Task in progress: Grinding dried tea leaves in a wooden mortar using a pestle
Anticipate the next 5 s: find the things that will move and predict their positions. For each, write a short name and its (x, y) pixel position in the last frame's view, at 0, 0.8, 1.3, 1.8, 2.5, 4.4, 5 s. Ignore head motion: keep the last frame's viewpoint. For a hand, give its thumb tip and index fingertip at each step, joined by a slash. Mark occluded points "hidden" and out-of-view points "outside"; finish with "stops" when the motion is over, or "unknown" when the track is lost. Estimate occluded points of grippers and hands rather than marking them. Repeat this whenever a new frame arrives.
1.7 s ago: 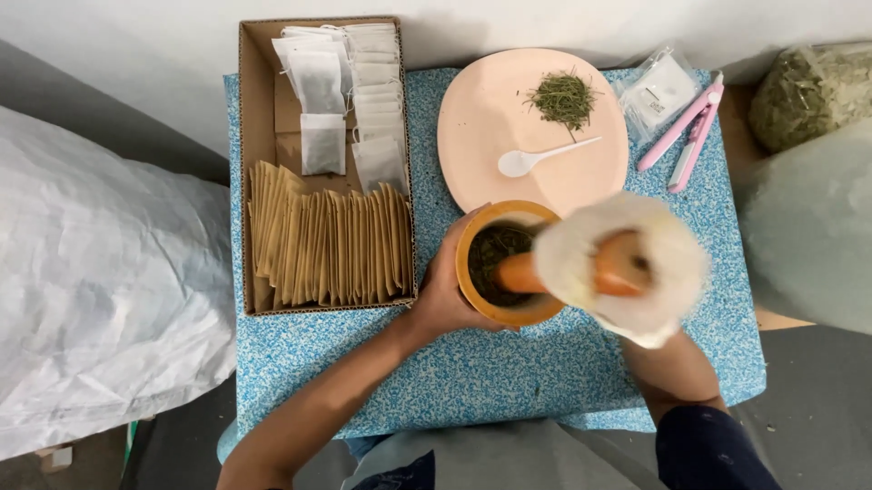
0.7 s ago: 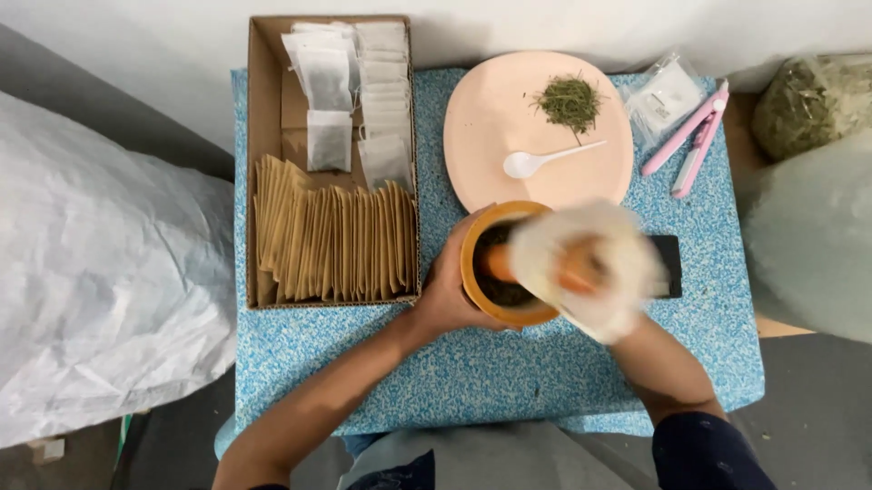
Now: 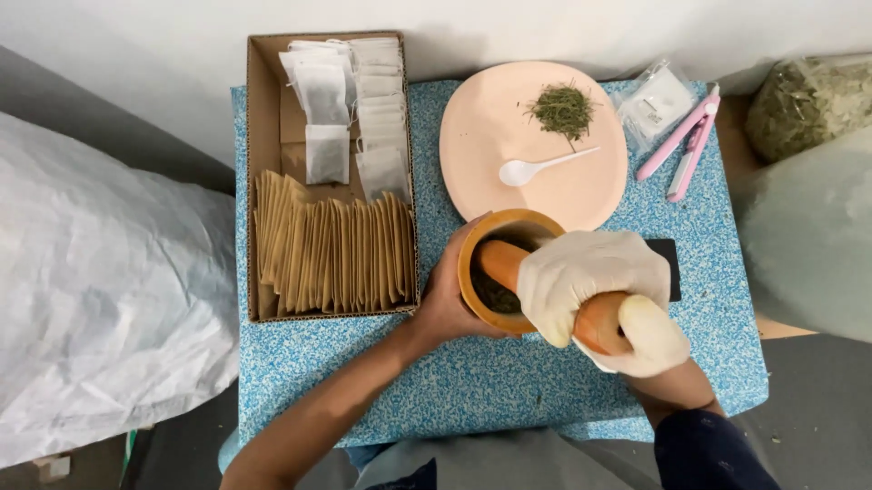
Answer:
wooden pestle: (556, 293) (570, 290) (556, 258) (558, 286) (585, 277) (552, 277) (556, 278)
left hand: (518, 340)/(480, 214) (524, 336)/(465, 219) (524, 327)/(478, 216) (512, 323)/(477, 222) (515, 329)/(471, 219) (523, 320)/(485, 216) (520, 320)/(483, 219)
right hand: (615, 314)/(552, 332) (594, 258)/(544, 313) (618, 278)/(550, 315) (578, 330)/(583, 284) (546, 292)/(544, 282) (576, 320)/(576, 285) (584, 255)/(545, 303)

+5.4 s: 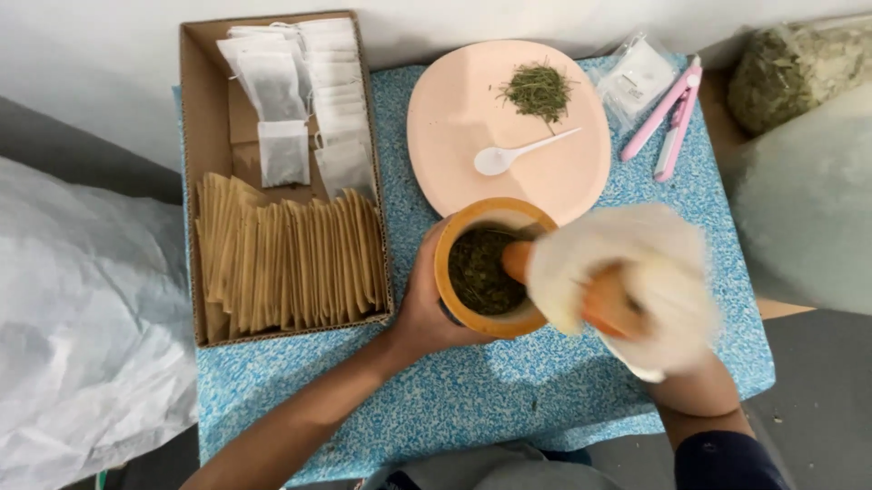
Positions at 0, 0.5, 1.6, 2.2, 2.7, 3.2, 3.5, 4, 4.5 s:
wooden pestle: (575, 283) (539, 261) (563, 286) (564, 290) (529, 266) (568, 274) (555, 290) (577, 289) (551, 252)
right hand: (636, 256)/(570, 327) (540, 284)/(526, 280) (543, 322)/(546, 320) (665, 210)/(628, 254) (552, 273)/(523, 289) (574, 297)/(541, 295) (560, 313)/(536, 337) (577, 297)/(566, 327) (650, 184)/(547, 263)

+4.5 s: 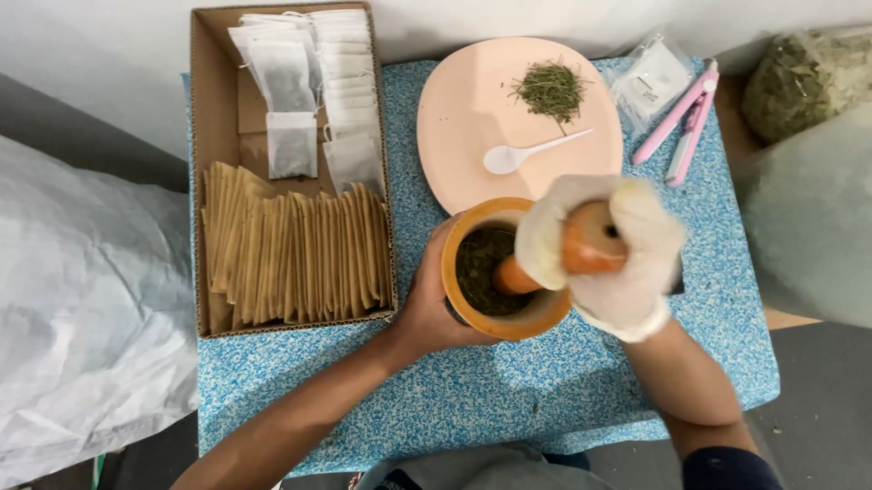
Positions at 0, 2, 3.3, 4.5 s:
wooden pestle: (561, 253) (572, 284) (554, 237) (554, 265)
right hand: (670, 185)/(556, 264) (563, 283)/(563, 286) (513, 252)/(531, 247) (538, 259)/(526, 252)

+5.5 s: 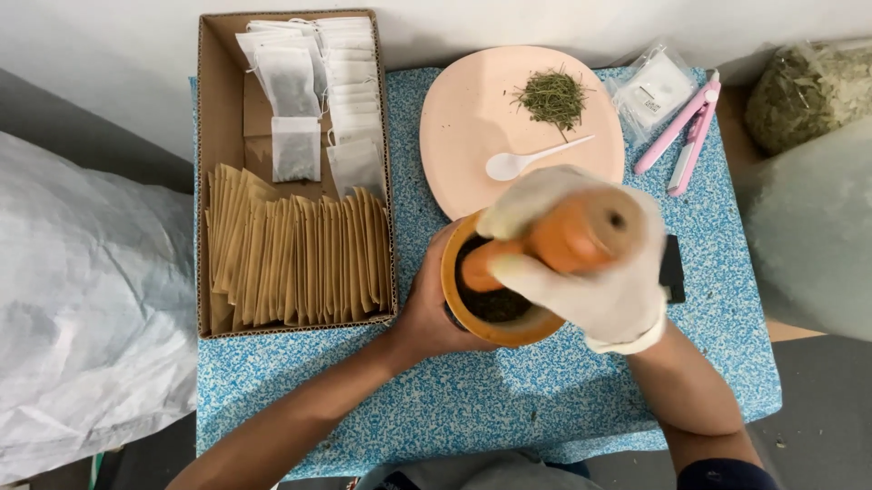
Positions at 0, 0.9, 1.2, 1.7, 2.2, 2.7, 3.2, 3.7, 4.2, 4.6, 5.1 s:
wooden pestle: (548, 245) (541, 246) (547, 246) (565, 259) (553, 261) (605, 262) (627, 241) (582, 307) (579, 293) (593, 310) (554, 284)
left hand: (508, 344)/(465, 220) (513, 338)/(477, 218) (507, 341)/(464, 218) (517, 336)/(480, 217) (513, 341)/(472, 222) (509, 337)/(468, 220) (507, 339)/(468, 222) (504, 338)/(466, 221) (515, 336)/(474, 221) (510, 335)/(474, 222) (521, 340)/(484, 223)
right hand: (482, 268)/(495, 242) (499, 265)/(501, 237) (504, 262)/(509, 227) (503, 262)/(523, 211) (523, 284)/(547, 242) (581, 269)/(595, 215) (642, 248)/(661, 212) (604, 362)/(576, 369) (576, 303)/(576, 340) (588, 340)/(599, 372) (556, 288)/(560, 326)

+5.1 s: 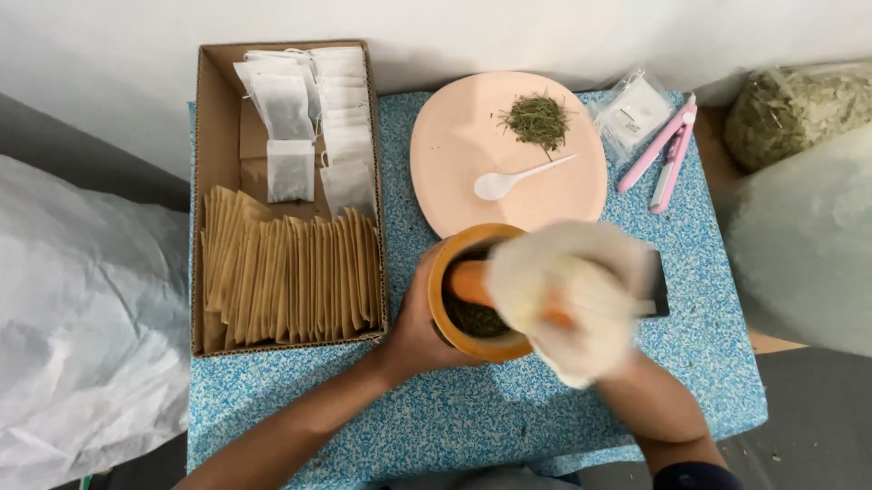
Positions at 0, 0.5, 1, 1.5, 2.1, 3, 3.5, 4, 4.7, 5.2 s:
wooden pestle: (525, 295) (533, 303) (548, 321) (536, 327) (533, 316) (537, 315) (561, 305) (562, 292) (538, 299) (577, 281)
left hand: (505, 349)/(467, 237) (513, 351)/(470, 236) (505, 352)/(459, 238) (506, 355)/(470, 240) (504, 353)/(459, 239) (511, 371)/(448, 236) (497, 362)/(449, 238) (488, 363)/(451, 243) (488, 369)/(443, 254) (489, 360)/(443, 246)
right hand: (525, 299)/(532, 335) (538, 279)/(536, 348) (541, 326)/(572, 365) (549, 328)/(548, 367) (528, 336)/(535, 347) (558, 284)/(550, 314) (565, 309)/(560, 327) (552, 282)/(556, 317) (525, 378)/(523, 315) (578, 323)/(587, 249)

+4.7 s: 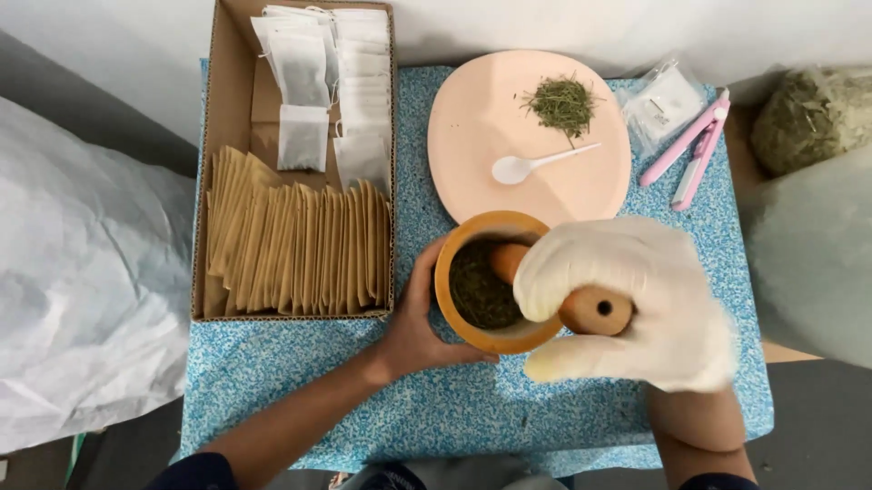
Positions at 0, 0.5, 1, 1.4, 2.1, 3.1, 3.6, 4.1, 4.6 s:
wooden pestle: (559, 286) (595, 274) (538, 273) (538, 264) (542, 256) (520, 245) (567, 243) (553, 273) (538, 254)
left hand: (491, 358)/(455, 236) (493, 349)/(455, 228) (497, 343)/(463, 229) (500, 340)/(469, 225) (502, 408)/(438, 272) (448, 151)/(464, 100) (496, 184)/(488, 130) (496, 196)/(493, 143) (473, 175)/(488, 128)
right hand: (539, 367)/(539, 302) (592, 318)/(608, 242) (524, 307)/(528, 232) (503, 301)/(540, 233) (532, 279)/(513, 221) (652, 212)/(557, 120) (663, 179)/(564, 106) (671, 201)/(554, 114) (582, 197)/(542, 128)

